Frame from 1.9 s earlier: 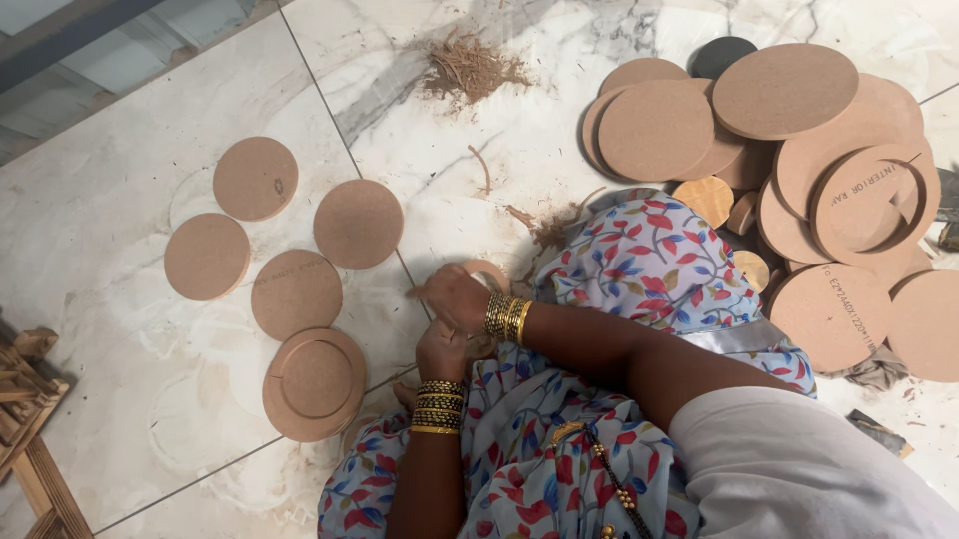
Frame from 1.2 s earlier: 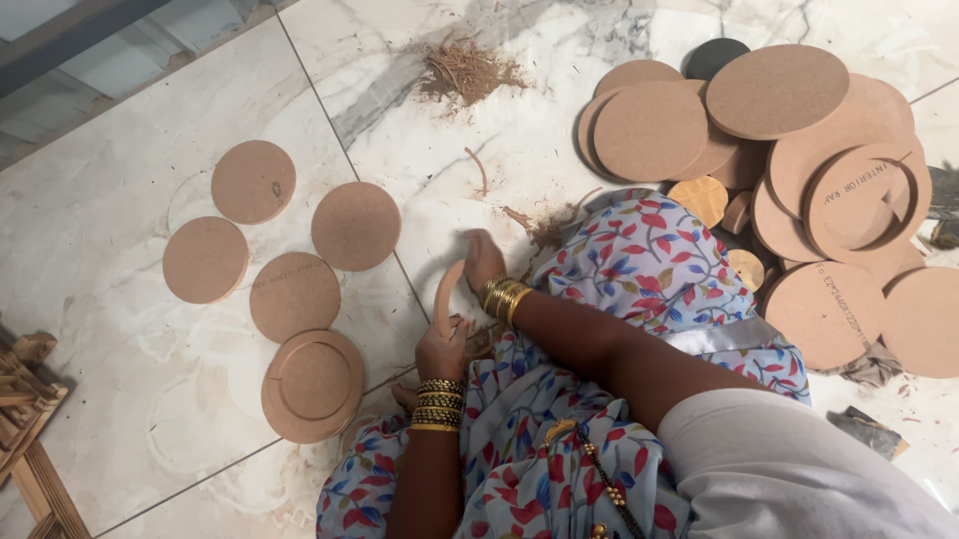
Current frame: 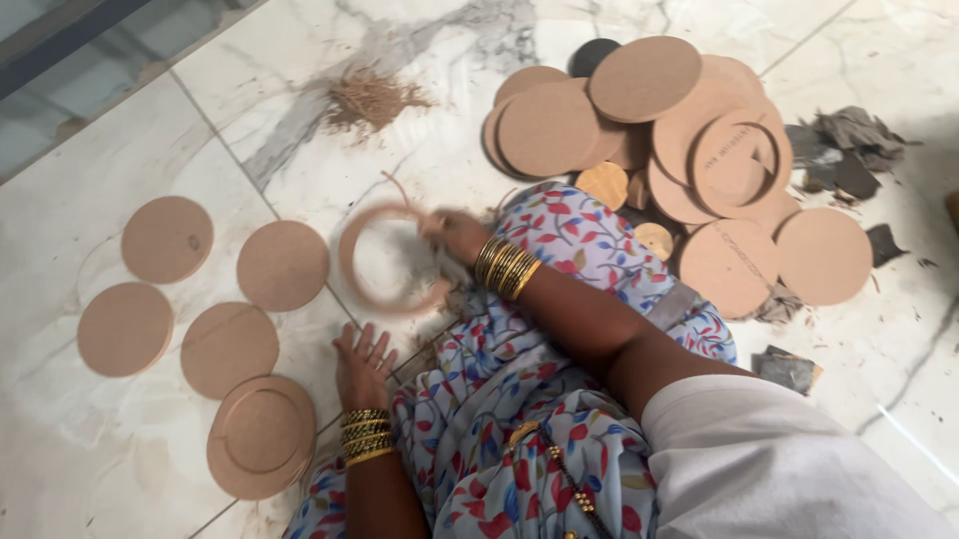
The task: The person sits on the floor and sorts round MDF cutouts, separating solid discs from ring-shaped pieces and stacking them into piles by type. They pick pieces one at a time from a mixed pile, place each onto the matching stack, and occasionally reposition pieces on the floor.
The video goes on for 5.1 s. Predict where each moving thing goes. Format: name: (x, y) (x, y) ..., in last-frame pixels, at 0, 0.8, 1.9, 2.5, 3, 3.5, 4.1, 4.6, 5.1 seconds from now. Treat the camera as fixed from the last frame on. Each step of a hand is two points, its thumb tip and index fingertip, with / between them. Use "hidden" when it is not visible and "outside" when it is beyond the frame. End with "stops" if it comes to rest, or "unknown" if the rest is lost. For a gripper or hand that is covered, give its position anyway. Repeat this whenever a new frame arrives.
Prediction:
MDF ring: (394, 259) (649, 139) stops
MDF ring: (261, 436) (261, 436) (359, 328) (401, 326) (412, 313) (405, 318) (409, 321) (393, 308) (391, 311)
dark sandpaper piece: (432, 228) (608, 142) (425, 242) (393, 289) (409, 267) (399, 281) (402, 273) (374, 318) (372, 314)
left hand: (336, 341)/(350, 328) (322, 347)/(310, 364) (329, 336)/(330, 338) (414, 319)/(405, 318) (410, 323)/(403, 319) (411, 324)/(404, 320) (419, 324)/(406, 324) (395, 330)/(391, 329) (395, 333)/(394, 331)
right hand: (429, 221)/(434, 222) (626, 95)/(618, 94) (435, 232)/(432, 235) (416, 303)/(387, 292) (413, 291)/(398, 276) (413, 301)/(393, 287) (423, 298)/(397, 282) (398, 322)/(369, 308) (396, 313)/(363, 304)

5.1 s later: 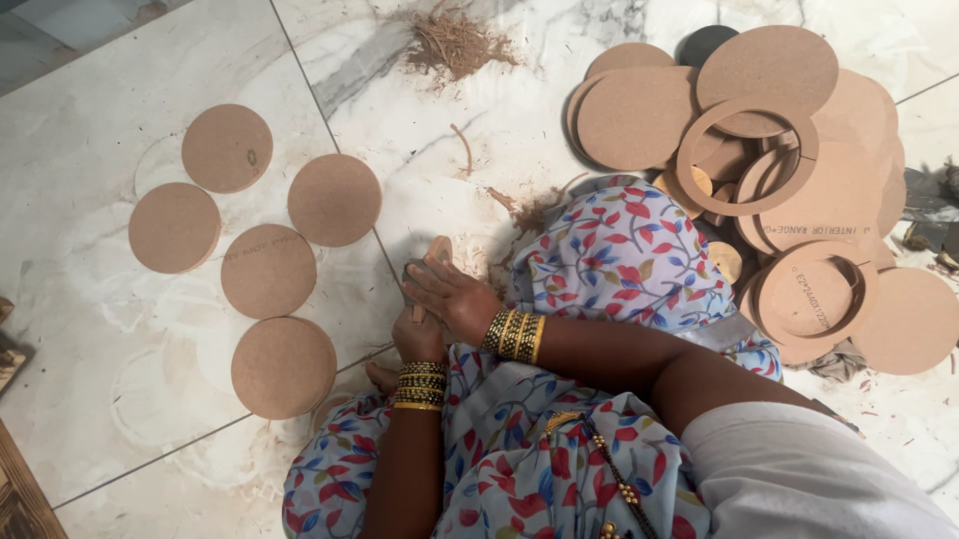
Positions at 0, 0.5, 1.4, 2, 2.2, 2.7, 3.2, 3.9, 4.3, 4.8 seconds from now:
MDF ring: (430, 277) (432, 280) (426, 282) (432, 280) (430, 276) (405, 278) (428, 283) (440, 287) (419, 286) (435, 287)
dark sandpaper piece: (412, 279) (419, 263) (425, 240) (446, 226) (415, 267) (405, 251) (386, 271) hidden hidden hidden
left hand: (429, 300)/(428, 297) (430, 301)/(431, 300) (429, 297)/(427, 292) (437, 295)/(419, 284) (435, 296)/(430, 293) (415, 289)/(409, 274) (375, 293)/(396, 274) (384, 294)/(405, 289) stops
right hand: (436, 283)/(406, 267) (434, 289)/(414, 279) (439, 273)/(409, 246) (466, 246)/(432, 223) (441, 297)/(407, 278) (413, 262)/(409, 264) (409, 306)/(381, 269) (418, 295)/(391, 255) (416, 279)/(401, 250) (447, 319)/(446, 292)

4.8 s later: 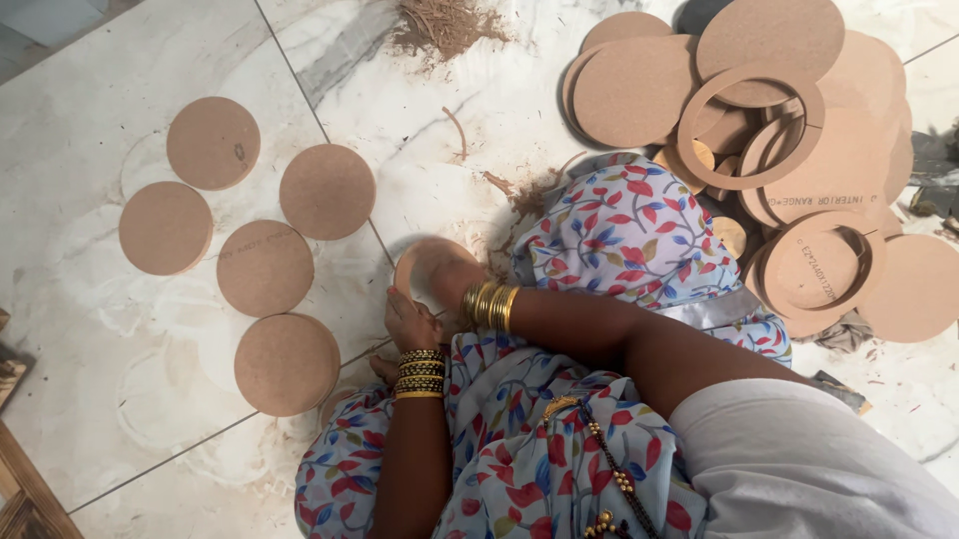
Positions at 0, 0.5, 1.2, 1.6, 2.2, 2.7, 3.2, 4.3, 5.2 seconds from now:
MDF ring: (437, 280) (438, 277) (449, 265) (439, 280) (438, 274) (416, 284) (421, 278) (386, 280) (388, 279)
dark sandpaper piece: hidden (448, 245) (442, 209) (462, 244) hidden hidden hidden hidden (431, 271)
left hand: (387, 289)/(410, 287) (392, 291)/(416, 292) (406, 282)/(422, 273) (397, 287)/(409, 283) (403, 282)/(408, 278) (404, 281)/(402, 276) (403, 283)/(397, 277) (332, 311)/(351, 303) (338, 302)/(359, 282)
right hand: (452, 312)/(448, 284) (460, 294)/(445, 238) (447, 231)/(432, 203) (442, 278)/(455, 258) (449, 279)/(440, 229) (418, 266)/(397, 244) (423, 264)/(421, 225) (464, 279)/(434, 265) (446, 295)/(427, 266)

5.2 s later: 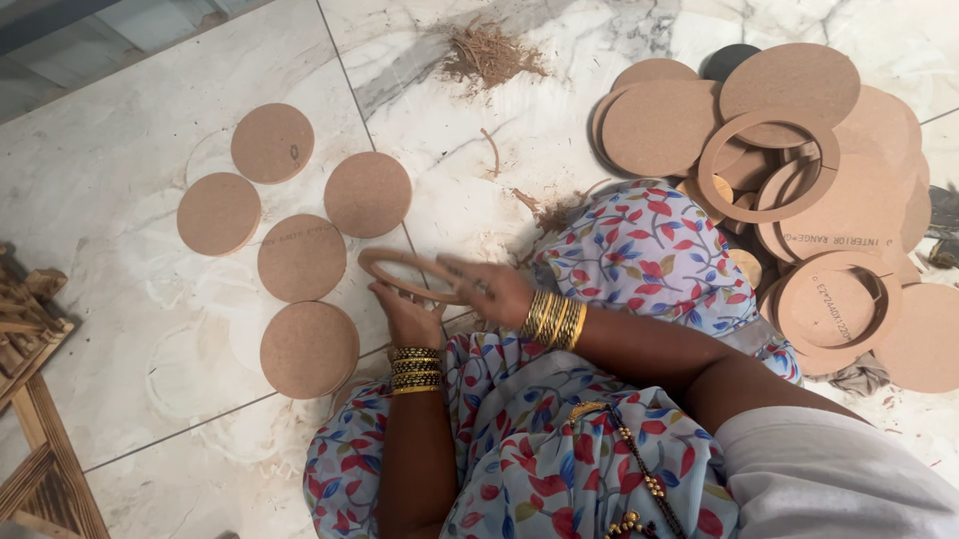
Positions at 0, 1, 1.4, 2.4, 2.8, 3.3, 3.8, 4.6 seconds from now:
MDF ring: (414, 277) (418, 299) (456, 289) (456, 289) (449, 283) (406, 280) (416, 278) (775, 98)
dark sandpaper piece: (456, 269) (473, 260) (500, 241) (468, 249) hidden hidden hidden (799, 160)
left hand: (366, 291)/(386, 278) (441, 292)/(438, 273) (425, 277)/(441, 274) (412, 282)/(434, 288) (421, 282)/(435, 285) (357, 301)/(376, 290) (355, 298)/(382, 285) (392, 277)/(406, 274)
right hand: (467, 293)/(452, 265) (483, 269)/(482, 278) (506, 247)/(504, 227) (465, 279)/(469, 238) (459, 274)/(468, 235) (449, 328)/(429, 288) (473, 313)/(445, 288) (798, 141)/(795, 141)

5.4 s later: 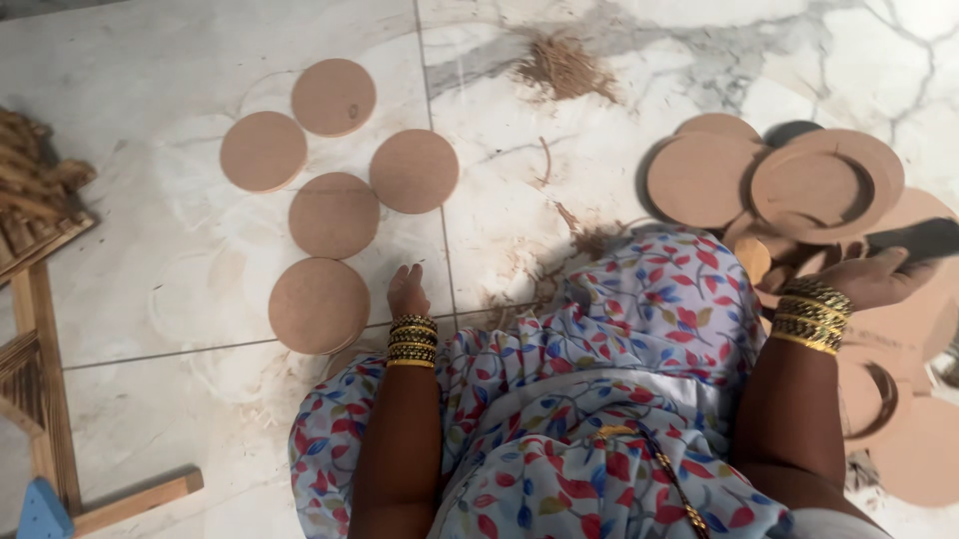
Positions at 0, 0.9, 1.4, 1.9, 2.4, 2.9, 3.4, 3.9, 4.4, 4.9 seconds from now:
solid MDF disc: (319, 305) (313, 299) (345, 313) (364, 302) (506, 258) (500, 265) (491, 276) (497, 273) (490, 275) (500, 276)
dark sandpaper piece: (914, 241) (560, 219) (539, 242) (532, 243) (512, 215) (516, 224) (498, 235) (500, 234) (490, 238) (511, 235)
left hand: (418, 253)/(411, 252) (312, 272)/(272, 274) (331, 278)/(304, 288) (358, 278)/(339, 268) (499, 268)/(481, 268) (497, 281)/(480, 275) (494, 289)/(481, 292) (501, 288)/(490, 279) (492, 294)/(480, 289) (492, 300)/(481, 288)
right hand: (902, 244)/(926, 239) (570, 225)/(568, 208) (550, 254)/(546, 241) (536, 248)/(530, 238) (523, 240)/(514, 217) (516, 238)/(510, 224) (499, 252)/(486, 229) (502, 264)/(495, 242) (490, 253)/(477, 241) (516, 213)/(501, 235)

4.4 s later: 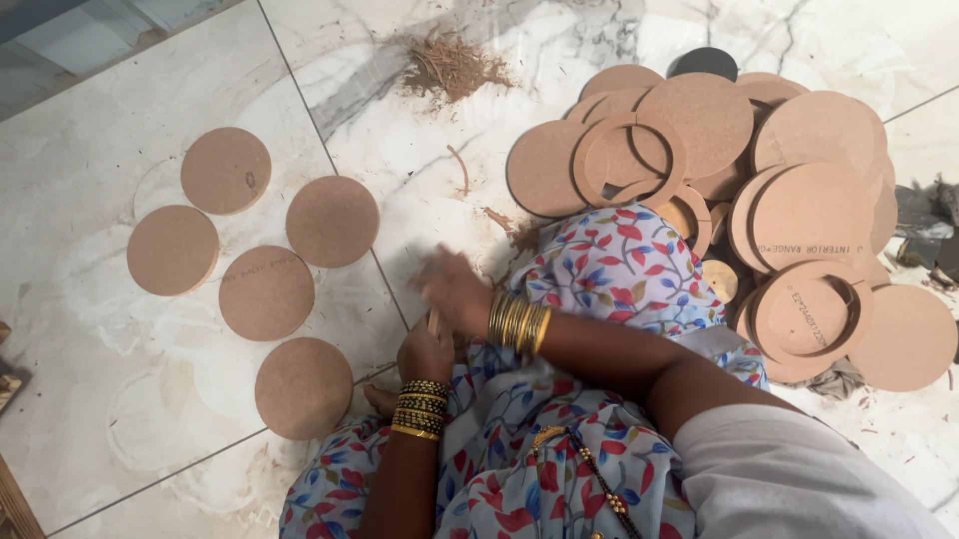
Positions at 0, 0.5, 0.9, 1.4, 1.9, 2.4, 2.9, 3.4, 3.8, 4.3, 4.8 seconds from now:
solid MDF disc: (435, 313) (442, 312) (435, 318) (442, 296) (442, 311) (441, 314) (444, 297) (449, 294) (443, 307) (443, 293) (444, 302)
dark sandpaper piece: (423, 277) (446, 262) (419, 283) (432, 267) (443, 253) (428, 256) (430, 255) (432, 254) (434, 254) (443, 252) (452, 251)
right hand: (427, 293)/(412, 284) (443, 240)/(437, 263) (429, 313)/(428, 306) (405, 325)/(392, 311) (443, 266)/(430, 263) (428, 258)/(408, 250) (416, 330)/(409, 316) (421, 342)/(416, 325) (432, 248)/(422, 260) (407, 343)/(396, 325) (442, 236)/(430, 246)

